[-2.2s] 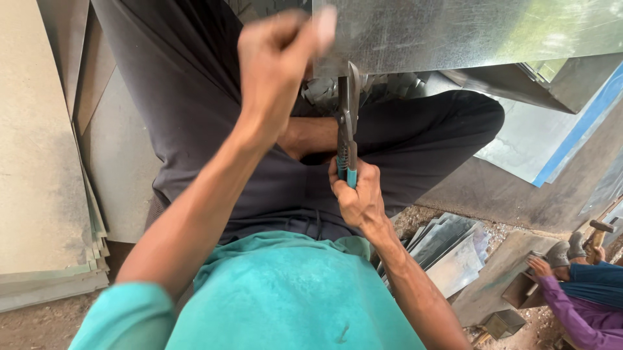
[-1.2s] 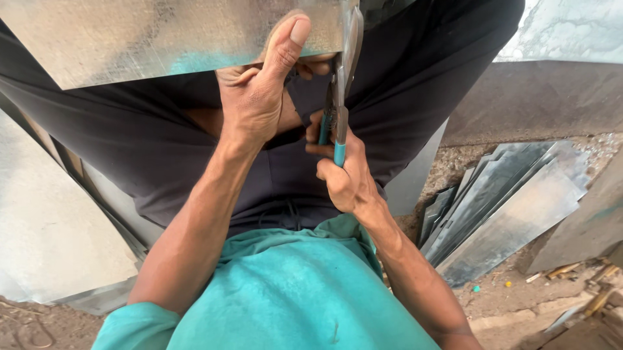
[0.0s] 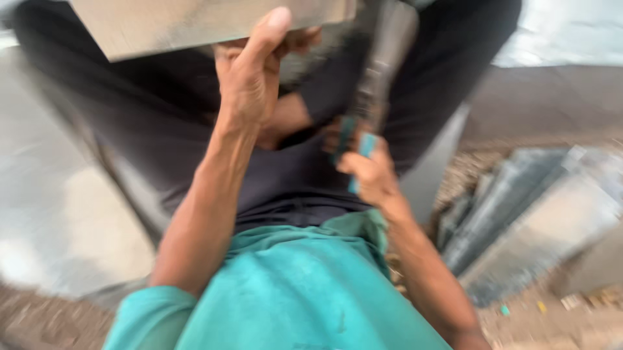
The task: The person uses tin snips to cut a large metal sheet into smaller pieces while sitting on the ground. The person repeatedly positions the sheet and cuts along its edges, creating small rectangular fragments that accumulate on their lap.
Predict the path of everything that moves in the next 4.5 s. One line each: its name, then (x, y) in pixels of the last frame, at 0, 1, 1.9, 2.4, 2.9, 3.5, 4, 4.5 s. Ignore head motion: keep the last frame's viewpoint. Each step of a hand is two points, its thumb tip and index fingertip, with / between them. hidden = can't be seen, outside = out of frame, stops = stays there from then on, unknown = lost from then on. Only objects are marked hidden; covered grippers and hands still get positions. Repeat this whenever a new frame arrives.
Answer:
tin snips with teal handles: (371, 97) (346, 100) (284, 43) (393, 111) (307, 115) (280, 98) (361, 131) (327, 96)
large galvanized metal sheet: (204, 21) (237, 23) outside (232, 5) (224, 7) (280, 10) outside outside
left hand: outside (309, 1)/(321, 5) (186, 63)/(149, 17) (260, 39)/(268, 40) (104, 40)/(109, 38) (185, 70)/(153, 60) (399, 12)/outside outside
right hand: (345, 160)/(331, 132) (326, 160)/(316, 147) (335, 79)/(337, 77) (401, 169)/(387, 152) (334, 170)/(317, 146) (313, 145)/(307, 145) (359, 171)/(355, 170) (361, 146)/(349, 135)

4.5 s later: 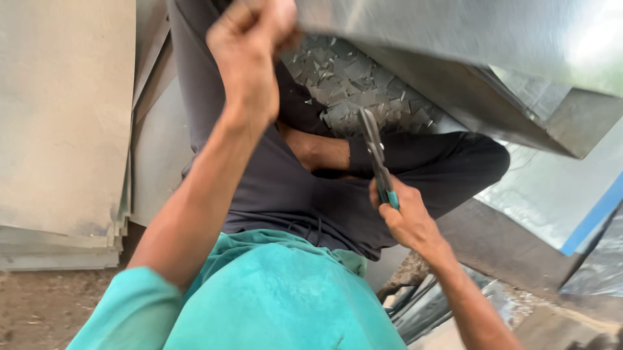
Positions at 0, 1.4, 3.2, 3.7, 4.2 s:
tin snips with teal handles: (378, 160) (405, 203) (415, 200) (393, 182) (379, 192)
large galvanized metal sheet: (467, 34) (413, 54) (425, 99) (407, 97) (389, 94)
left hand: outside outside/(312, 1) (472, 115)/(466, 121) unknown
right hand: (387, 208)/(378, 196) (405, 237)/(401, 237) (381, 240)/(375, 219) (361, 222)/(357, 209) (375, 238)/(363, 208)

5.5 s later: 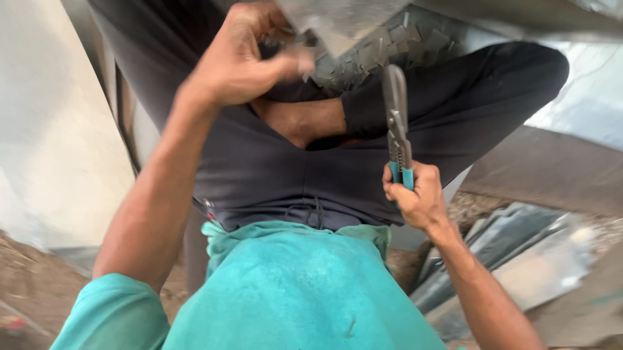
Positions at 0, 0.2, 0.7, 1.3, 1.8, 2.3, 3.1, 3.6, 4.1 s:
tin snips with teal handles: (397, 131) (407, 124) (416, 123) (400, 128) (408, 126) (411, 103) (400, 120) (368, 116) (355, 114)
large galvanized metal sheet: (341, 19) outside (455, 9) outside outside outside outside stops
small rectangular metal offcut: hidden (361, 46) (455, 96) hidden hidden hidden hidden hidden hidden
left hand: (318, 38)/(315, 24) (407, 10)/(399, 22) (495, 70)/(488, 62) (475, 38)/(453, 44) (408, 19)/(395, 19) outside outside outside (288, 30)/outside
right hand: (391, 182)/(386, 180) (380, 182)/(369, 163) (370, 171)/(369, 136) (396, 157)/(393, 160) (390, 177)/(384, 170) (392, 150)/(386, 141) (384, 160)/(378, 153) (361, 181)/(354, 156) (344, 181)/(338, 150)

